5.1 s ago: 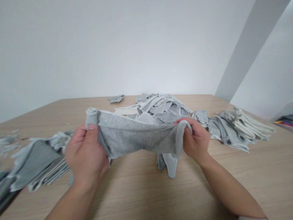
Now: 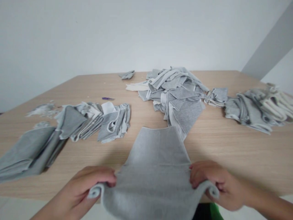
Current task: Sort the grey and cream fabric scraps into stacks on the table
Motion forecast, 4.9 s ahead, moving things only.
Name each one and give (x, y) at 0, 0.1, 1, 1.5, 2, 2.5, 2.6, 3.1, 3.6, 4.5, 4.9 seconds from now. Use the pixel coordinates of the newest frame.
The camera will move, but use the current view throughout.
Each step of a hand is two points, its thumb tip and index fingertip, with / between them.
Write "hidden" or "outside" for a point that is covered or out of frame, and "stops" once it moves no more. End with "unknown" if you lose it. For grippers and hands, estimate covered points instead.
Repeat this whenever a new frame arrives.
small grey fabric piece: (155, 174) (154, 162) (156, 142) (155, 142) (157, 143) (156, 143) (156, 143) (156, 144) (163, 144) (158, 144) (157, 144)
left hand: (103, 192)/(114, 183) (108, 167)/(117, 156) (135, 160)/(141, 153) (127, 146)/(124, 140) (130, 146)/(128, 150) (138, 150)/(133, 149) (138, 151)/(132, 153) (132, 146)/(129, 136) (141, 152)/(146, 148) (141, 135)/(132, 139) (133, 139)/(130, 138)
right hand: (204, 198)/(199, 196) (196, 166)/(199, 174) (175, 161)/(173, 155) (178, 164)/(177, 155) (179, 163)/(177, 156) (179, 163)/(177, 156) (179, 163)/(177, 156) (179, 163)/(177, 156) (170, 171)/(170, 156) (166, 172)/(166, 156) (166, 172)/(166, 154)

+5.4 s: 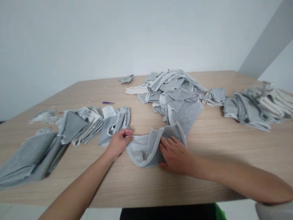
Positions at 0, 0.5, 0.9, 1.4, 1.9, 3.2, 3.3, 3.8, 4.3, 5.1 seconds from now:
small grey fabric piece: (155, 145) (156, 149) (157, 147) (149, 151) (151, 148) (143, 142) (144, 142) (140, 150) (141, 141) (146, 153)
left hand: (135, 137)/(133, 133) (127, 129)/(131, 133) (137, 139)/(135, 136) (129, 140)/(131, 131) (130, 136)/(134, 119) unknown
right hand: (160, 165)/(159, 144) (131, 161)/(130, 139) (132, 168)/(131, 146) (156, 147)/(158, 139) (144, 139)/(139, 128) (153, 125)/(150, 124) (152, 124)/(150, 124) (155, 149)/(147, 142) (158, 135)/(157, 137) (159, 140)/(153, 134)

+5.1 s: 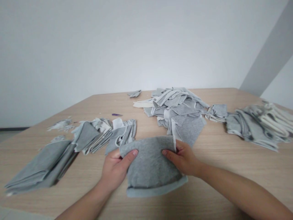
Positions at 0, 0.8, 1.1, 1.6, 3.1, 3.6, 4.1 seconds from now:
small grey fabric piece: (151, 165) (155, 157) (154, 158) (156, 149) (120, 149) (94, 151) (50, 156)
left hand: (138, 152)/(138, 152) (155, 179)/(159, 162) (152, 183)/(157, 167) (147, 167)/(142, 156) (112, 148)/(111, 149) unknown
right hand: (163, 152)/(158, 146) (161, 158)/(158, 156) (156, 180)/(153, 162) (160, 159)/(159, 151) (156, 174)/(154, 161) stops

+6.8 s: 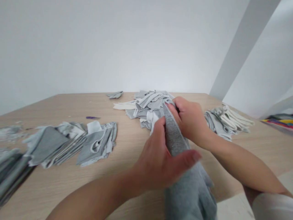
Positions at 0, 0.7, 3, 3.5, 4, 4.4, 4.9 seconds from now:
large grey fabric piece with pale reverse: (185, 168) (145, 138) (142, 106) (144, 98) (152, 139) (158, 155) (147, 174)
right hand: (169, 102)/(172, 111) (185, 99)/(182, 96) (247, 74)/(247, 76) (254, 64)/(253, 71) unknown

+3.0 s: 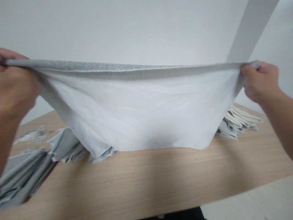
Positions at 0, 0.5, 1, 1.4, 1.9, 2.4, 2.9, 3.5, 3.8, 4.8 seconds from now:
large grey fabric piece with pale reverse: (144, 107) (146, 99) (152, 137) (156, 150) (147, 167) (153, 156) (155, 157) (150, 177) stops
right hand: (243, 69)/(243, 72) (249, 59)/(248, 66) unknown

